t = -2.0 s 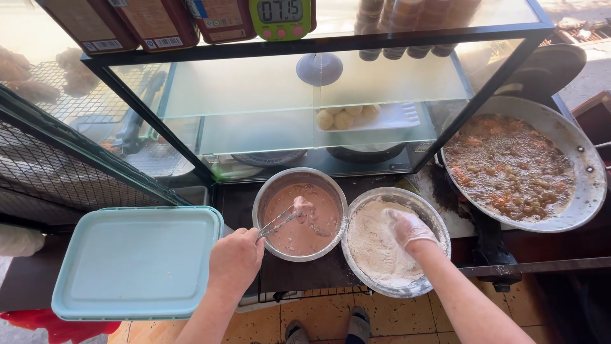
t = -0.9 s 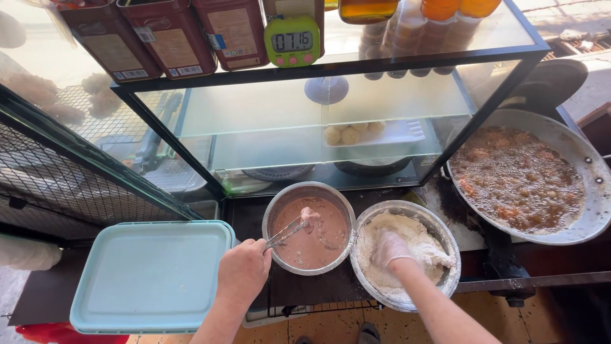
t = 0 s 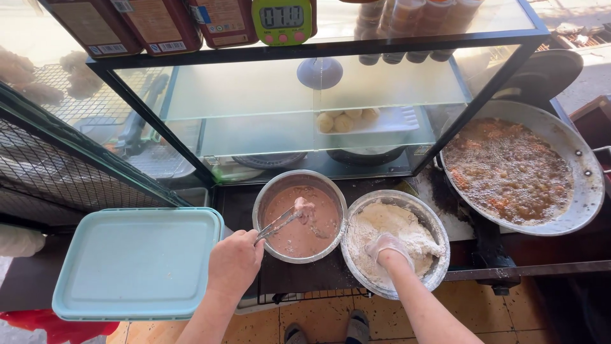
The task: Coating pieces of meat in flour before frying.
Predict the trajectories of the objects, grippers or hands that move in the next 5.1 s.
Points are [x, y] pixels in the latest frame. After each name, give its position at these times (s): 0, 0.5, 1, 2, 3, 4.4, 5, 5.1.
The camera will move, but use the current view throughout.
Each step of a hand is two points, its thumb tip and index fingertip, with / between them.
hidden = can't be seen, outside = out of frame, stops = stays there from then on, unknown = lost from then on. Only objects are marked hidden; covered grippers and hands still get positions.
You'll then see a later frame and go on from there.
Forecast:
metal tongs: [277, 224] [274, 221] [278, 220] [279, 224] [263, 215] [312, 233] [354, 235] [322, 225]
small chunk of meat: [305, 207] [299, 200] [299, 198] [302, 199] [292, 192] [338, 207] [374, 239] [373, 238]
elongated piece of meat: hidden hidden [376, 233] [402, 229] [303, 225] [310, 227] stops
left hand: [258, 241]/[252, 247] [257, 241]/[250, 248] [263, 243]/[257, 248] [265, 245]/[257, 257] [243, 237]/[236, 243] [298, 258]/[292, 258] [343, 242]/[330, 247] [316, 239]/[307, 243]
right hand: [366, 245]/[377, 257] [390, 236]/[382, 240] [382, 234]/[384, 237] [399, 234]/[399, 223] [314, 219]/[314, 217] [419, 236]/[409, 231] [417, 236]/[414, 206] [418, 228]/[407, 219]

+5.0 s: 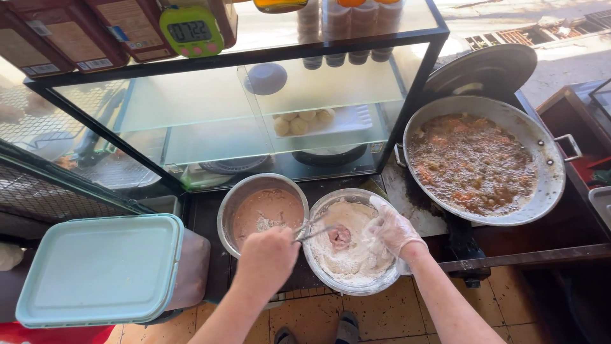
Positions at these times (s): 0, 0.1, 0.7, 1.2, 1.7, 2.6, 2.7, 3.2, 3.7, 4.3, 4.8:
metal tongs: [310, 233] [279, 224] [248, 231] stops
left hand: [293, 240]/[281, 245] [267, 238]/[259, 242] [316, 255]/[303, 259] [357, 282]/[353, 287] [369, 289]/[358, 300] [380, 265]/[371, 257] [380, 274]/[370, 265] [315, 291]/[317, 286] [281, 274]/[285, 271] [276, 276]/[280, 271] [274, 270]/[278, 266]
right hand: [374, 231]/[372, 202] [376, 224]/[367, 215] [360, 213]/[360, 208] [373, 214]/[352, 214] [385, 217]/[365, 211] [354, 226]/[357, 214] [345, 233]/[345, 222] [337, 269]/[346, 271] [321, 249]/[320, 240] [325, 240]/[318, 218] [332, 214]/[333, 219]

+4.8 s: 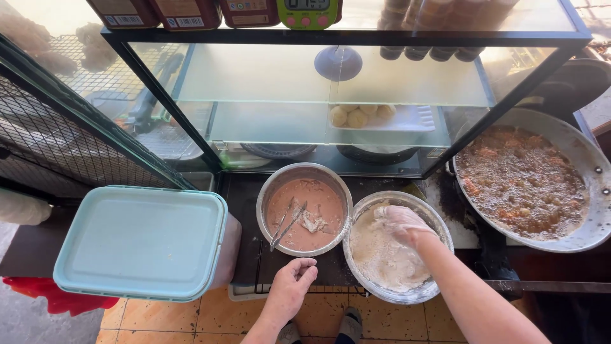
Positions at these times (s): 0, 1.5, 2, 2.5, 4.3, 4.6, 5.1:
left hand: [314, 270]/[317, 265] [308, 264]/[313, 260] [311, 264]/[315, 260] [310, 262]/[315, 258] [290, 265]/[298, 262] [296, 267]/[304, 263] [299, 254]/[301, 247]
right hand: [376, 218]/[374, 222] [379, 219]/[374, 219] [354, 240]/[352, 225] [388, 217]/[383, 216] [379, 230]/[383, 231] [370, 236]/[383, 229] [409, 228]/[408, 224]

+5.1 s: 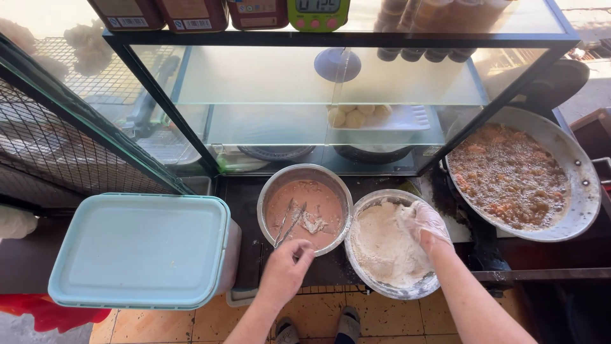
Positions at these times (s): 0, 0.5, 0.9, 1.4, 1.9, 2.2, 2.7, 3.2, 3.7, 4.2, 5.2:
metal tongs: [289, 223] [291, 217] [286, 211] [284, 208] [296, 231] [299, 216] [298, 222] [278, 224] [287, 216] [267, 225] [291, 212]
elongated piece of meat: [312, 223] [312, 223] [312, 223] [312, 223] [312, 223] [308, 214] [304, 215] [282, 225] [291, 215] [288, 229] hidden
left hand: [309, 253]/[310, 246] [283, 236]/[276, 233] [275, 227]/[272, 228] [272, 208]/[270, 212] [277, 241]/[273, 243] [280, 226]/[284, 229] [277, 232]/[279, 234] [256, 237]/[259, 242] [266, 229]/[267, 233] [250, 233]/[245, 239] [274, 225]/[275, 229]
right hand: [411, 224]/[409, 220] [384, 249]/[388, 235] [388, 256]/[388, 243] [388, 265]/[393, 261] [386, 271]/[393, 267] [384, 271]/[387, 270] [385, 268]/[387, 267] [384, 260]/[386, 260] [383, 255]/[382, 246] [385, 255]/[386, 253] [383, 256]/[387, 257]

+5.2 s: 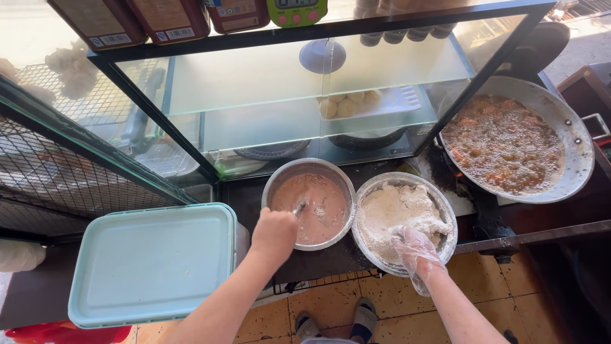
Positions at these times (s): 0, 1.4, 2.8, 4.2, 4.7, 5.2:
metal tongs: [298, 209] [302, 227] [288, 207] [286, 212] [280, 214] [280, 214]
elongated piece of meat: hidden hidden [315, 200] [313, 182] stops
left hand: [284, 225]/[285, 228] [285, 239]/[283, 244] [271, 220]/[263, 224] [268, 241]/[265, 233] [262, 240]/[259, 239] [264, 241]/[262, 238]
right hand: [393, 240]/[397, 240] [389, 236]/[391, 231] [391, 234]/[395, 230] [409, 212]/[405, 210] [431, 215]/[427, 210] [386, 258]/[392, 268]

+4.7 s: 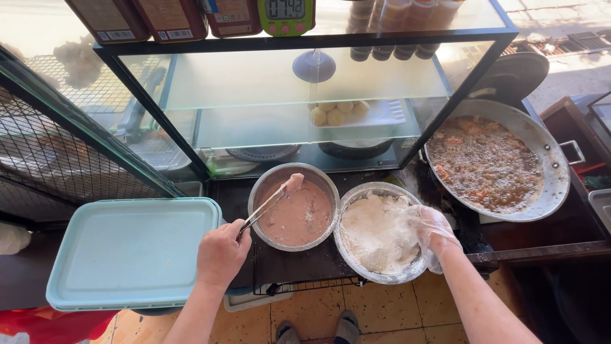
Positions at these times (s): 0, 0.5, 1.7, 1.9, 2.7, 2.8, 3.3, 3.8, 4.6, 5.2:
metal tongs: [263, 208] [263, 209] [265, 208] [264, 208] [266, 213] [271, 217] [288, 227] [292, 230] [308, 220] [356, 221]
elongated piece of meat: [293, 183] [295, 182] [297, 181] [296, 181] [299, 188] [304, 194] [317, 206] [318, 205] [345, 185] [379, 234]
left hand: [244, 232]/[241, 231] [245, 233]/[244, 229] [245, 233]/[245, 231] [244, 234]/[244, 231] [246, 235]/[244, 233] [248, 238]/[245, 238] [270, 249]/[268, 249] [279, 254]/[277, 248] [294, 253]/[289, 245] [346, 231]/[333, 233]
right hand: [406, 219]/[403, 215] [364, 260]/[368, 269] [363, 242]/[381, 204] [370, 247]/[380, 203] [382, 225]/[383, 225] [370, 228]/[382, 239] [379, 220]/[379, 227] [374, 217]/[376, 222] [403, 210]/[398, 207] [408, 221]/[407, 224]

